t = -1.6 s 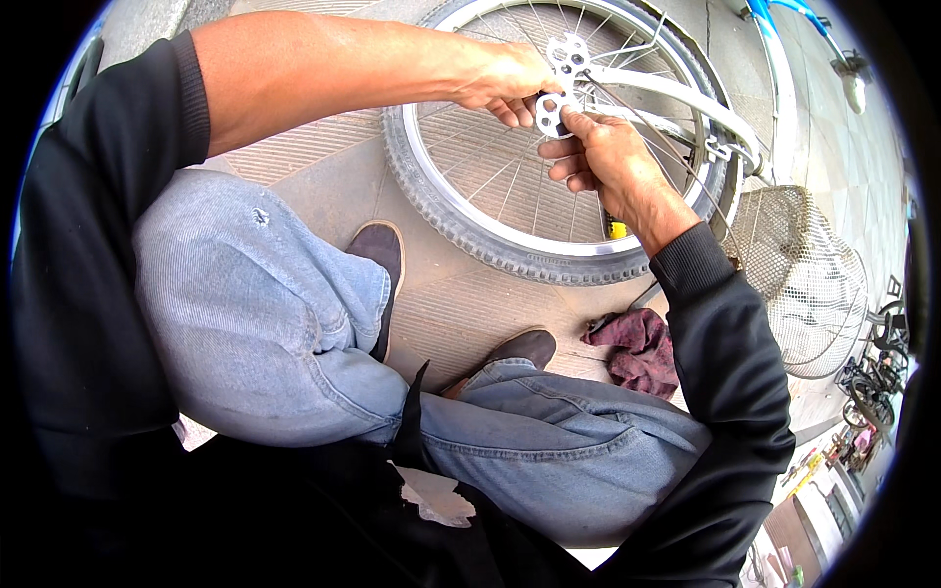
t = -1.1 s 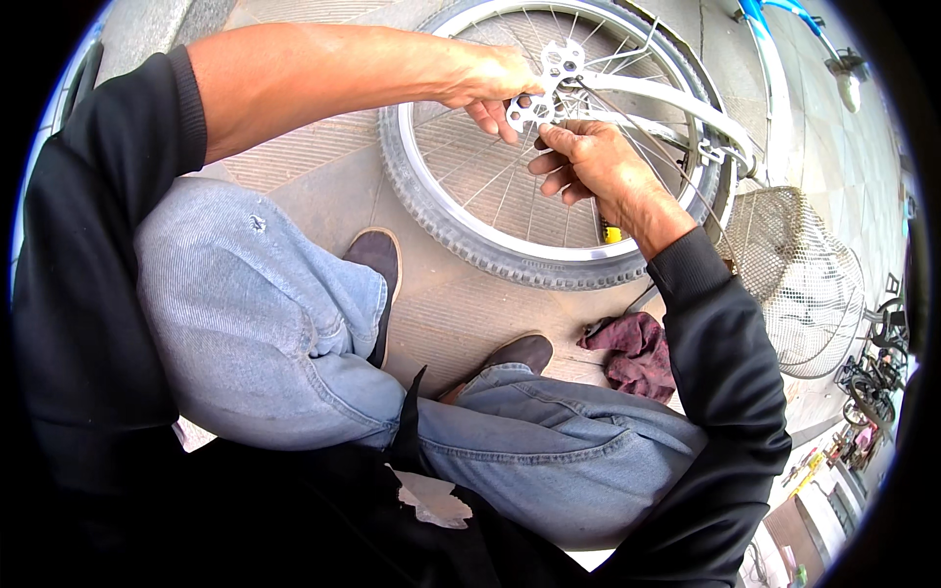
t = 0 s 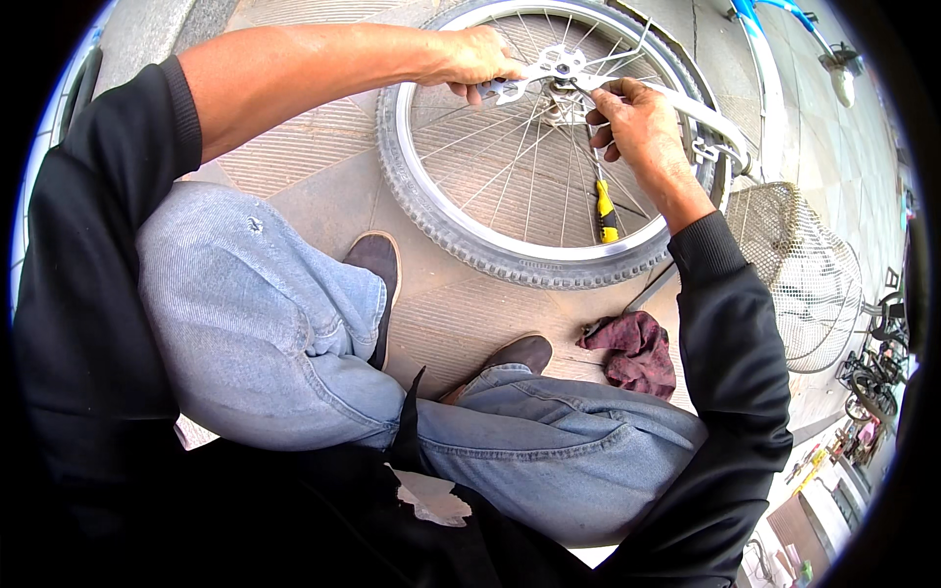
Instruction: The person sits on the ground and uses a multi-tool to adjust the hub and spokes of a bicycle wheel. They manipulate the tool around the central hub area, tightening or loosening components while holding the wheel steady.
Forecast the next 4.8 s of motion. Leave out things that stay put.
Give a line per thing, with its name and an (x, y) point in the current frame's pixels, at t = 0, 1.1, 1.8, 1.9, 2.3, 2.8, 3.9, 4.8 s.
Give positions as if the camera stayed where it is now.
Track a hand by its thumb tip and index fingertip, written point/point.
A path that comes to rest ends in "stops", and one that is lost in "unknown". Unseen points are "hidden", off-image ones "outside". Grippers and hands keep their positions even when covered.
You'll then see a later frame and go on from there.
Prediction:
silver multi-hole wrench: (534, 72) (541, 58) (544, 50) (546, 50) (554, 49) (552, 52) (551, 60) (534, 69)
left hand: (537, 75)/(502, 87) (517, 57)/(496, 52) (521, 43)/(511, 29) (525, 41)/(515, 28) (532, 36)/(529, 21) (520, 24)/(513, 34) (512, 51)/(512, 65) (503, 77)/(499, 93)
right hand: (600, 96)/(595, 97) (593, 90)/(595, 72) (582, 85)/(583, 50) (579, 87)/(582, 54) (578, 88)/(587, 60) (571, 92)/(584, 70) (580, 90)/(592, 64) (578, 83)/(584, 57)

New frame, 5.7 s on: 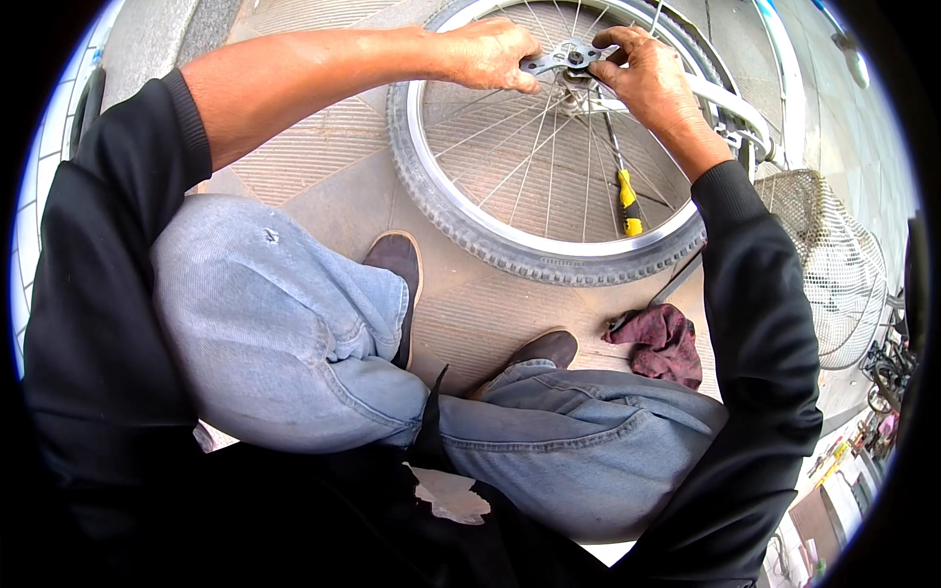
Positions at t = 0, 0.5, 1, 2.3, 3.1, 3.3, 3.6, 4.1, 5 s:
silver multi-hole wrench: (550, 60) (552, 66) (554, 71) (549, 61) (539, 45) (545, 47) (551, 47) (557, 36) (572, 35)
left hand: (535, 88)/(521, 66) (554, 104)/(520, 88) (566, 109)/(530, 95) (535, 86)/(524, 62) (512, 55)/(536, 34) (516, 56)/(540, 40) (525, 45)/(548, 33) (530, 30)/(525, 9) (573, 43)/(568, 54)
right hand: (594, 64)/(597, 44) (599, 60)/(603, 47) (597, 62)/(601, 52) (608, 70)/(615, 62) (565, 70)/(578, 42) (560, 77)/(574, 55) (561, 78)/(577, 60) (565, 75)/(585, 63) (564, 77)/(593, 50)

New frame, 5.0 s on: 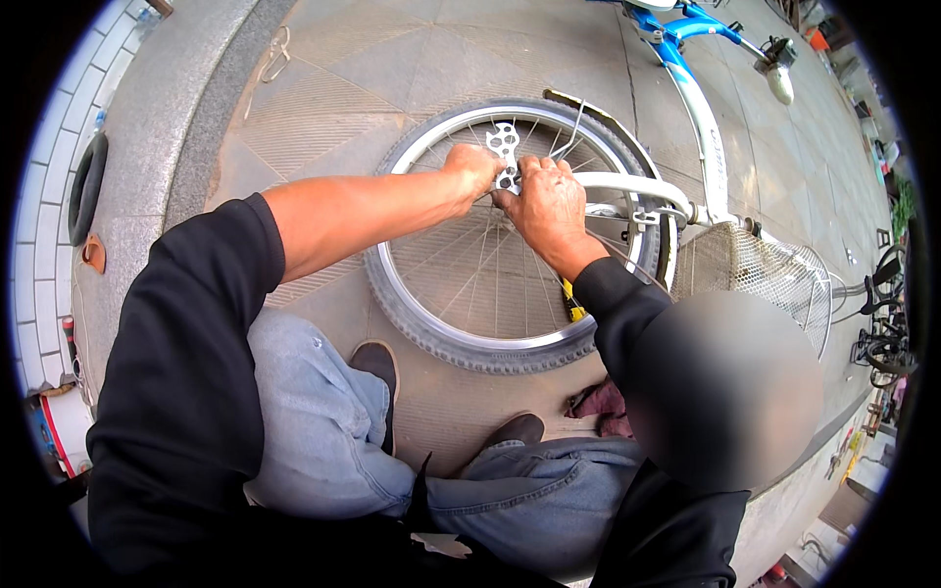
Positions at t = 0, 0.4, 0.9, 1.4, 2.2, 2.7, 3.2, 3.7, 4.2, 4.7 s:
silver multi-hole wrench: (506, 157) (517, 164) (523, 177) (530, 186) (520, 193) (516, 196) (505, 201) (490, 202) (481, 189) (484, 175)
left hand: (508, 162)/(504, 174) (516, 162)/(512, 170) (523, 171)/(521, 169) (527, 182)/(523, 177) (530, 221)/(511, 235) (526, 212)/(532, 244) (516, 223)/(519, 243) (480, 221)/(480, 230) (461, 201)/(455, 211) (458, 174)/(451, 167)
right hand: (500, 198)/(523, 169) (541, 154)/(566, 144) (544, 148)/(549, 131) (539, 188)/(549, 161) (539, 220)/(555, 198) (531, 224)/(550, 203) (506, 241)/(532, 222) (500, 248)/(521, 228) (518, 230)/(533, 222) (539, 175)/(538, 158)

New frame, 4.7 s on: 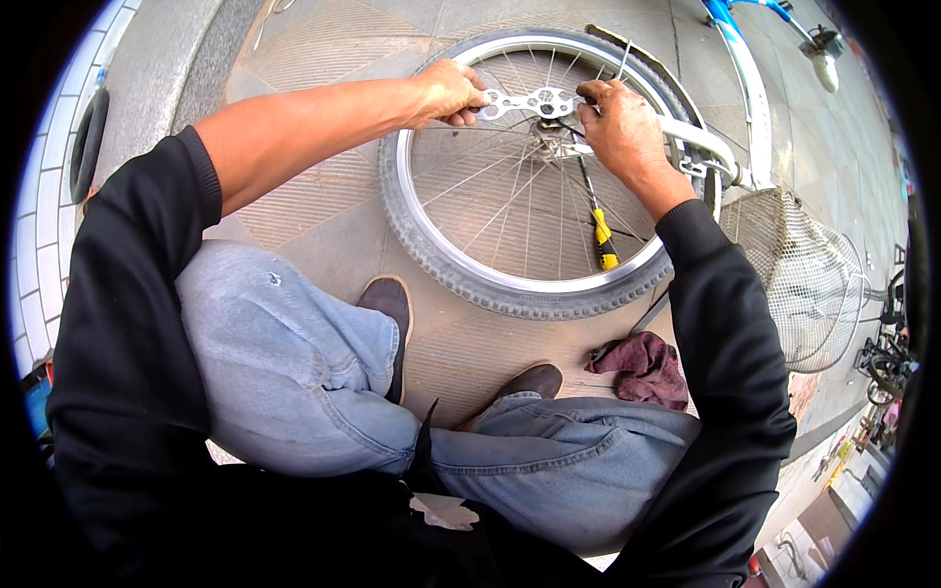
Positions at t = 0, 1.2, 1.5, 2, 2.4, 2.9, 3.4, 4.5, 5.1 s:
silver multi-hole wrench: (520, 103) (535, 86) (545, 85) (560, 92) (566, 97) (570, 115) (569, 121) (538, 137) (536, 134)
left hand: (492, 100)/(483, 93) (520, 65)/(521, 49) (543, 51)/(537, 47) (573, 49)/(576, 54) (614, 40)/(609, 60) (655, 63)/(632, 80) (616, 52)/(605, 76) (540, 166)/(530, 185) (524, 161)/(523, 172)
right hand: (583, 107)/(582, 90) (554, 131)/(564, 92) (558, 124)/(570, 96) (569, 123)/(579, 102) (604, 111)/(614, 95) (607, 115)/(617, 99) (599, 134)/(611, 126) (552, 163)/(560, 152) (553, 164)/(557, 158)

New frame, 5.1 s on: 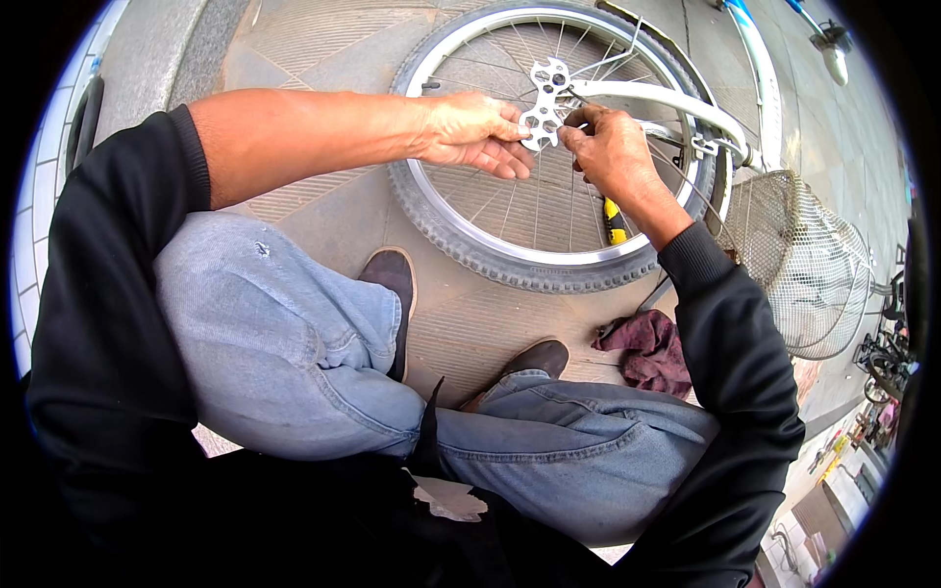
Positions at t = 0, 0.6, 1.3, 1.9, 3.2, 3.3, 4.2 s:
silver multi-hole wrench: (545, 103) (554, 106) (562, 106) (553, 105) (567, 104) (566, 104) (555, 105)
left hand: (534, 129)/(533, 141) (559, 140)/(554, 153) (565, 142)/(562, 153) (550, 136)/(545, 148) (579, 141)/(572, 159) (578, 139)/(571, 159) (555, 130)/(546, 149)
right hand: (563, 133)/(567, 128) (566, 125)/(564, 132) (581, 125)/(578, 126) (566, 130)/(564, 130) (592, 121)/(592, 128) (592, 123)/(592, 130) (573, 129)/(571, 140)

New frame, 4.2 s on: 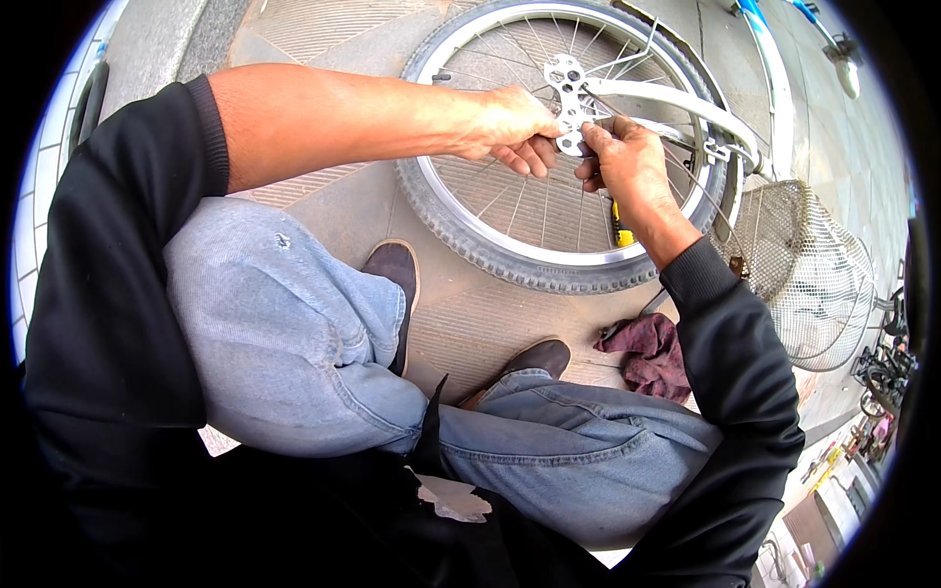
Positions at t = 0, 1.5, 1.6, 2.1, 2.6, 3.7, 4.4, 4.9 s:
silver multi-hole wrench: (569, 103) (578, 104) (578, 104) (571, 102) (554, 98) (549, 59) (568, 52) (593, 64)
left hand: (569, 128)/(558, 146) (587, 134)/(579, 152) (587, 134)/(579, 151) (571, 131)/(563, 146) (544, 117)/(536, 123) (529, 43)/(527, 46) (542, 26)/(543, 26) (585, 49)/(589, 52)
right hand: (587, 127)/(584, 139) (601, 124)/(601, 133) (601, 125)/(601, 133) (587, 129)/(587, 140) (564, 139)/(562, 153) (585, 88)/(580, 50) (580, 96)/(592, 54) (562, 97)/(595, 63)

